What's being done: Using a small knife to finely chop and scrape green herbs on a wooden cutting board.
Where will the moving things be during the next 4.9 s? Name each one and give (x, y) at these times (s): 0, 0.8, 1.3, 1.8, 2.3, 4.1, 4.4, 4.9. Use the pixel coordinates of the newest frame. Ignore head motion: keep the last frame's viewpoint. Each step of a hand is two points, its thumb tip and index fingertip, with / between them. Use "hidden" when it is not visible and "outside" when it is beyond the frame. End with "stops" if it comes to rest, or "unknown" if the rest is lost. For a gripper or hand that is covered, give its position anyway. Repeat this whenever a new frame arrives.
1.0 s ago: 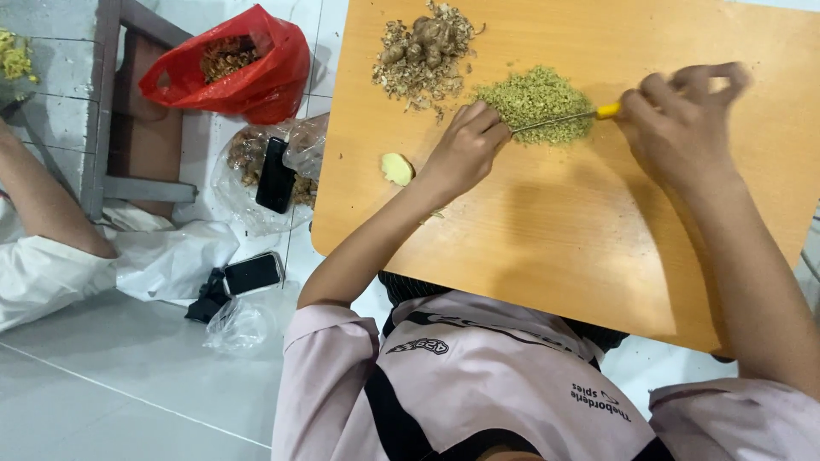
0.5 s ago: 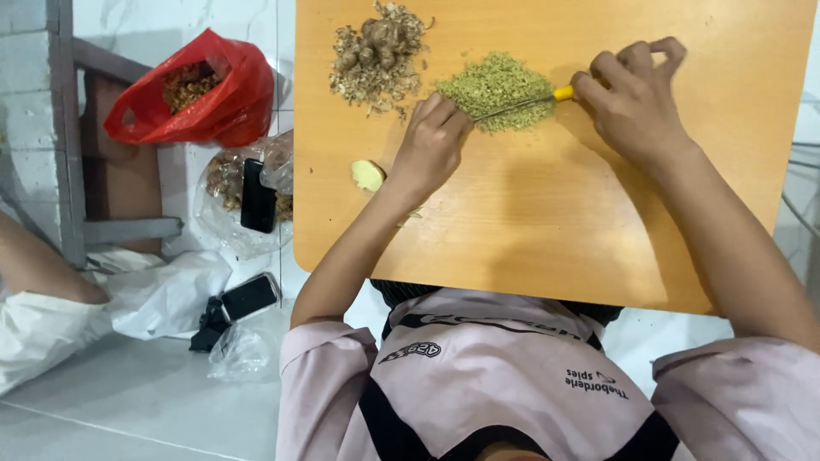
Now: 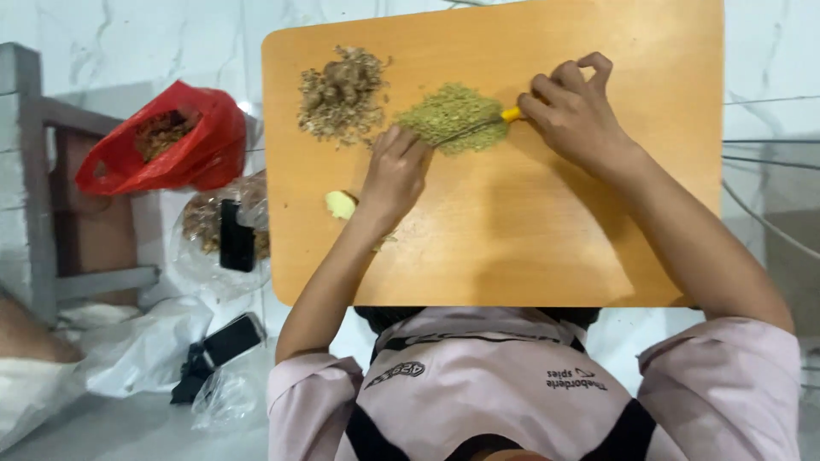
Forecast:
small knife with yellow handle: (492, 122) (487, 117) (490, 115) (461, 121) (442, 125) (492, 118) (498, 132) (489, 155)
left hand: (428, 147)/(425, 153) (425, 153)/(423, 158) (428, 150)/(425, 154) (422, 144)/(420, 149) (421, 140)/(418, 143) (413, 139)/(417, 132) (459, 161)/(452, 133) (489, 200)/(489, 155)

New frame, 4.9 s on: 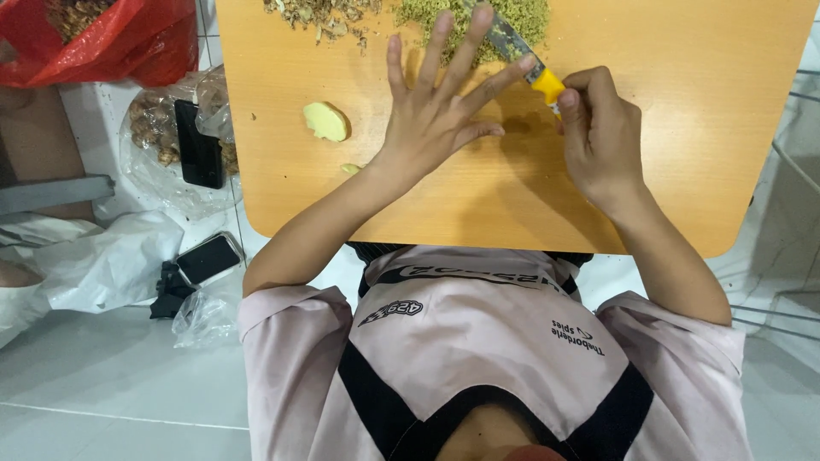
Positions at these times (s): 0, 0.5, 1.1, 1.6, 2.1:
small knife with yellow handle: (528, 64) (555, 102) (560, 82) (521, 81) (533, 92)
left hand: (511, 125)/(528, 65) (487, 85)/(471, 9) (470, 56)/(470, 39) (509, 142)/(540, 86) (493, 128)/(516, 47)
right hand: (561, 86)/(563, 93) (591, 136)/(595, 138) (575, 131)/(604, 112) (546, 134)/(562, 110) (551, 141)/(573, 124)

